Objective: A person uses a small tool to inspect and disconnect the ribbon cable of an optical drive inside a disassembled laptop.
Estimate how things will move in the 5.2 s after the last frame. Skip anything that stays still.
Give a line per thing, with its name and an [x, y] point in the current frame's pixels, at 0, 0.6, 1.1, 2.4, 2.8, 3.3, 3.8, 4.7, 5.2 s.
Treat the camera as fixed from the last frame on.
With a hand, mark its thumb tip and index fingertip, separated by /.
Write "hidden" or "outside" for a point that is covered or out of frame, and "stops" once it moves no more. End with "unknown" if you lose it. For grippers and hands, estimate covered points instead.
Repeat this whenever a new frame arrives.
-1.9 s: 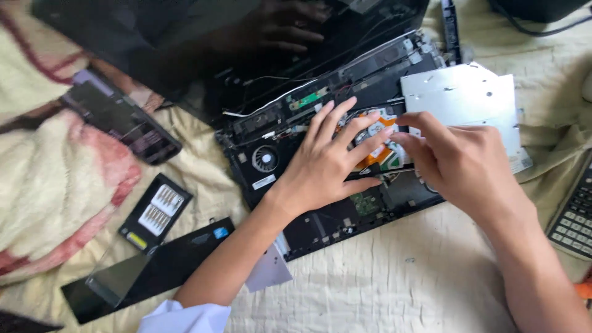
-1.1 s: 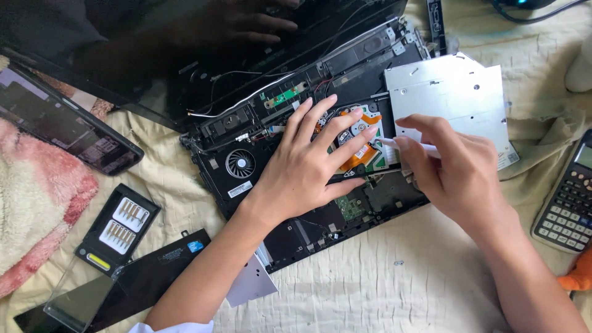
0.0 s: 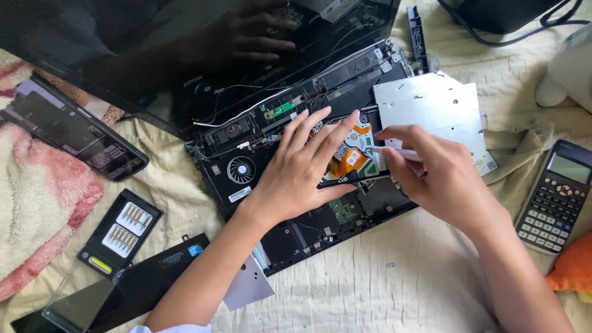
small silver precision screwdriver: [403, 154] [403, 155] [396, 153] [393, 153] [399, 145] [394, 143] [396, 137] [402, 136] [402, 139]
right hand: [387, 156]/[380, 135] [385, 158]/[377, 135] [382, 159]/[377, 136] [383, 160]/[378, 142] [399, 146]/[390, 130] [389, 142]/[384, 132] [386, 133]/[384, 125] [390, 130]/[407, 92] [390, 131]/[390, 115]

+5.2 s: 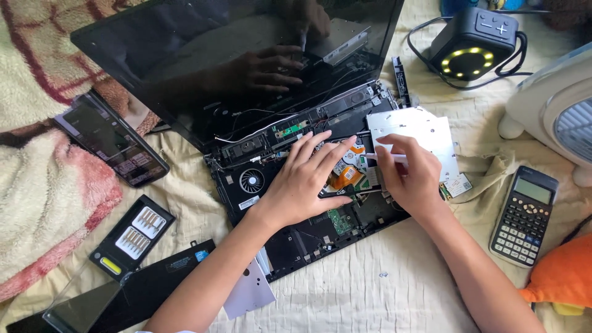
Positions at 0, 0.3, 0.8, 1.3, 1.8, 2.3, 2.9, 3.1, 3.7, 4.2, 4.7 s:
small silver precision screwdriver: [390, 157] [387, 159] [390, 159] [387, 160] [385, 158] [388, 158] [383, 151] [385, 149] [386, 147] [375, 132] [380, 131]
right hand: [381, 150]/[381, 137] [381, 155]/[382, 141] [380, 153]/[387, 137] [379, 158]/[377, 144] [378, 157]/[379, 145] [381, 151]/[382, 142] [376, 149]/[373, 140] [379, 148]/[377, 138] [379, 147]/[374, 136] [373, 125]/[370, 107] [374, 125]/[367, 111]

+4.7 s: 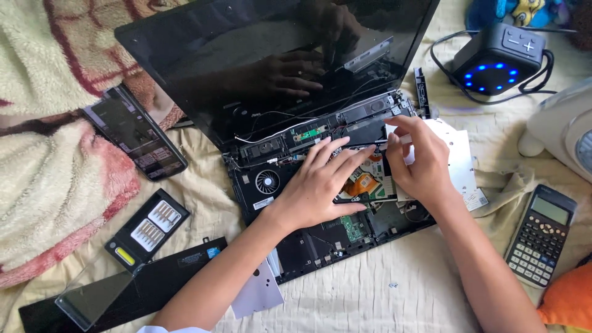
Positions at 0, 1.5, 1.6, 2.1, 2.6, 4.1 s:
right hand: [393, 134]/[388, 120] [390, 137]/[393, 118] [393, 136]/[394, 112] [386, 146]/[388, 121] [390, 143]/[382, 128] [390, 139]/[389, 127]

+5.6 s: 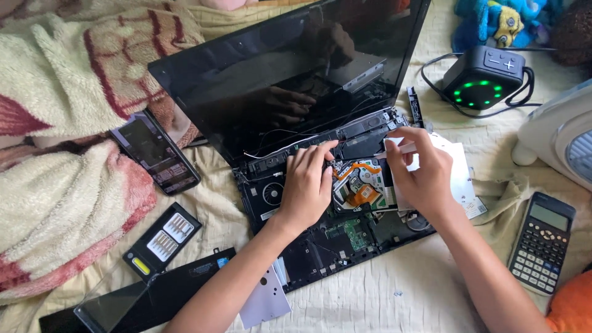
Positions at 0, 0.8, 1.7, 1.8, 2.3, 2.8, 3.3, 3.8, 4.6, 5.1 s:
small silver precision screwdriver: [401, 150] [366, 167] [357, 172] [361, 168] [364, 168] [356, 173] [355, 174] [359, 172] [360, 176] [356, 177]
left hand: [327, 169]/[336, 144] [339, 174]/[340, 144] [339, 175]/[340, 144] [339, 175]/[340, 144] [339, 173]/[340, 145] [339, 174]/[340, 145] [339, 174]/[340, 145] stops
right hand: [392, 145]/[391, 132] [356, 164]/[351, 152] [357, 172]/[349, 161] [363, 164]/[356, 152] [358, 165]/[356, 149] [358, 168]/[350, 163] [359, 170]/[347, 162] [359, 168]/[349, 156] [354, 173]/[348, 162] [348, 175]/[347, 166]

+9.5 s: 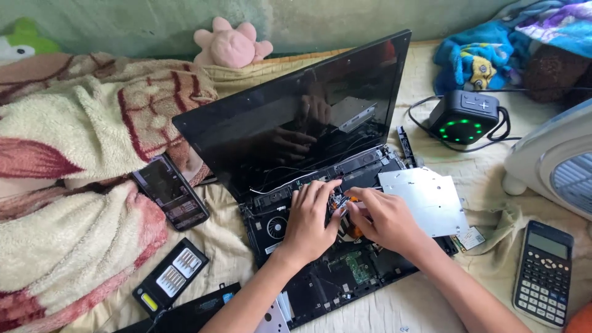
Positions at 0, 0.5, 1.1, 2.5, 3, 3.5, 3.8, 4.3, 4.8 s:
small silver precision screwdriver: [356, 205] [349, 208] [349, 206] [341, 193] [348, 194] [343, 194] stops
left hand: [337, 213]/[342, 182] [335, 210]/[340, 183] [335, 210]/[338, 184] [333, 214]/[335, 181] [335, 214]/[332, 175] [336, 214]/[331, 175] [337, 215]/[332, 177] [336, 214]/[333, 178] [338, 213]/[335, 180]
right hand: [348, 206]/[346, 197] [353, 205]/[347, 196] [352, 205]/[344, 200] [344, 195]/[333, 183] [348, 201]/[337, 188] [339, 197]/[326, 186] [340, 192]/[331, 184] [339, 192]/[332, 190] [342, 191]/[334, 183]

